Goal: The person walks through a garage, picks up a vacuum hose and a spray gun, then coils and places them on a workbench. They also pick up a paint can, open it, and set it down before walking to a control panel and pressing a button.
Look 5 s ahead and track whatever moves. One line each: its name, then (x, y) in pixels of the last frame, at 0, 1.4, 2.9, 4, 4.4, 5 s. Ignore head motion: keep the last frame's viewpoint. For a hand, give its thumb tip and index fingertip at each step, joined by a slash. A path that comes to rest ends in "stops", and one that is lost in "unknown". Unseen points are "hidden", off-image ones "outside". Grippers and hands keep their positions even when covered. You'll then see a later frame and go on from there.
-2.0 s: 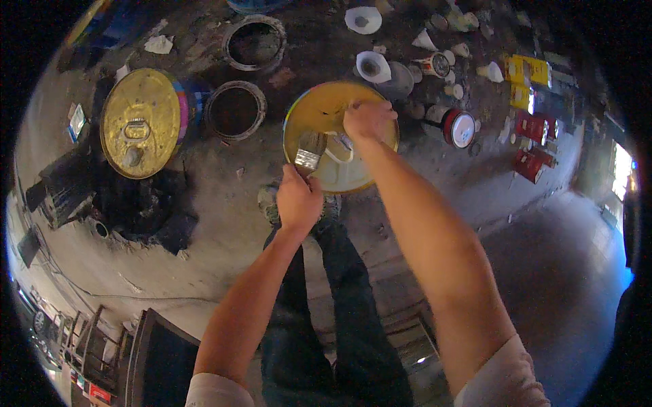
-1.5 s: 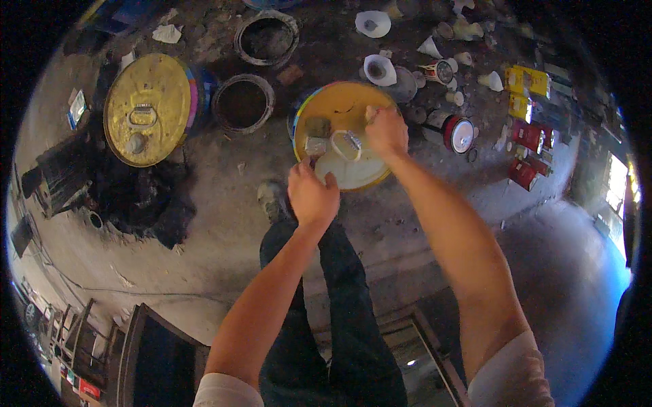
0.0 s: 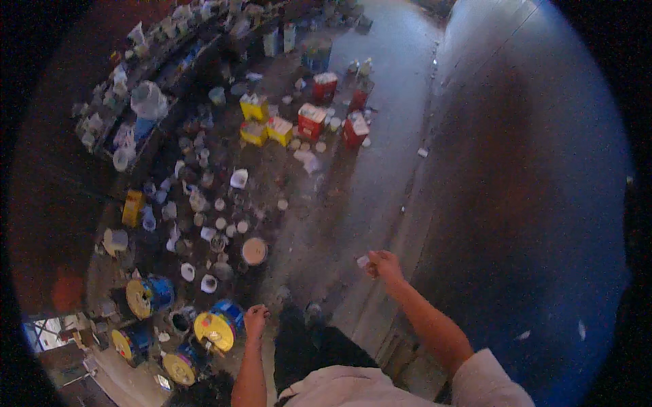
left hand: (262, 307)/(264, 307) (379, 103)/(371, 103) outside outside outside outside
right hand: (370, 252)/(368, 258) (464, 80)/(464, 79) (442, 24)/(443, 25) outside outside outside

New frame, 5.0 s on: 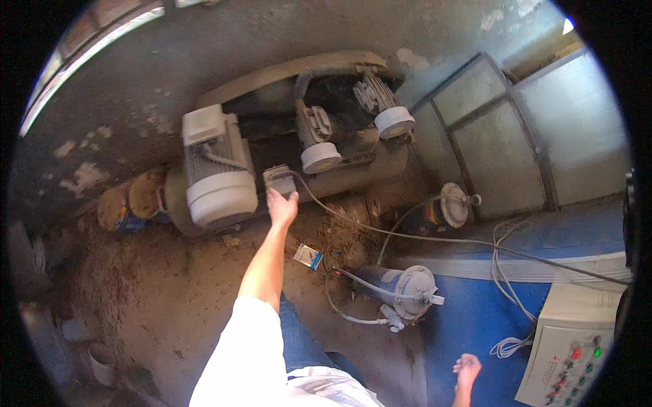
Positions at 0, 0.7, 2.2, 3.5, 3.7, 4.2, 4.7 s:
left hand: (296, 193)/(270, 188) (287, 191)/(276, 191) (425, 381)/(426, 377) outside outside outside outside
right hand: (466, 353)/(463, 355) (556, 359)/(551, 362) outside outside outside outside outside

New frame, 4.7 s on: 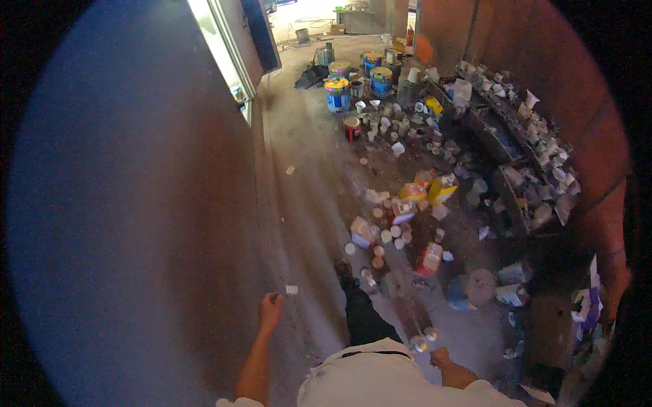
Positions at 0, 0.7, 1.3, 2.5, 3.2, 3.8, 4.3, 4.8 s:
blue and grey booth door: (262, 36) (262, 36) (262, 36) (234, 38) (236, 44) hidden hidden hidden
left hand: (280, 297)/(277, 297) (269, 232)/(265, 237) (264, 93)/(262, 97) (270, 70)/(269, 72) (273, 52)/(273, 54) (274, 25)/(273, 27) (268, 33)/(267, 35) (272, 23)/(271, 24)
right hand: (427, 353)/(429, 355) (325, 117)/(330, 119) (348, 122)/(354, 128) (266, 24)/(265, 27) (288, 25)/(290, 28) (307, 30)/(308, 31) (294, 19)/(296, 20) (298, 19)/(299, 20)

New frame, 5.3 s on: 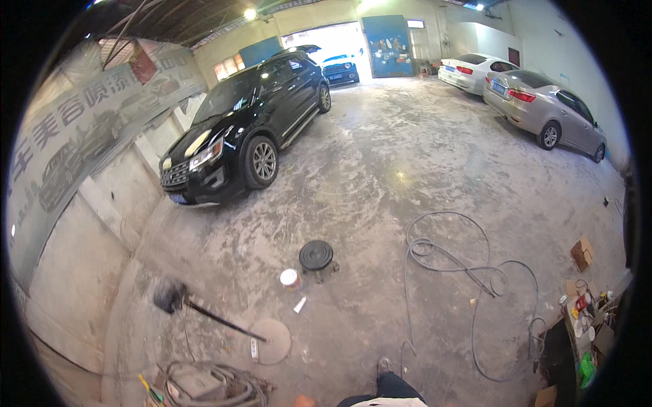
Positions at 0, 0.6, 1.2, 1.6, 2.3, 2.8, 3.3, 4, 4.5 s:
left hand: (313, 400)/(309, 399) (318, 273)/(315, 278) (312, 200)/(309, 204) (309, 185)/(307, 190) (309, 137)/(308, 140) (316, 124)/(315, 127) (326, 94)/(325, 96) (332, 96)/(331, 98) (336, 81)/(335, 82)
right hand: (436, 404)/(441, 405) (407, 247)/(413, 251) (383, 192)/(387, 195) (351, 125)/(353, 127) (363, 113)/(365, 114) (341, 100)/(343, 102) (362, 110)/(363, 112) (354, 84)/(356, 85) (361, 86)/(361, 86)

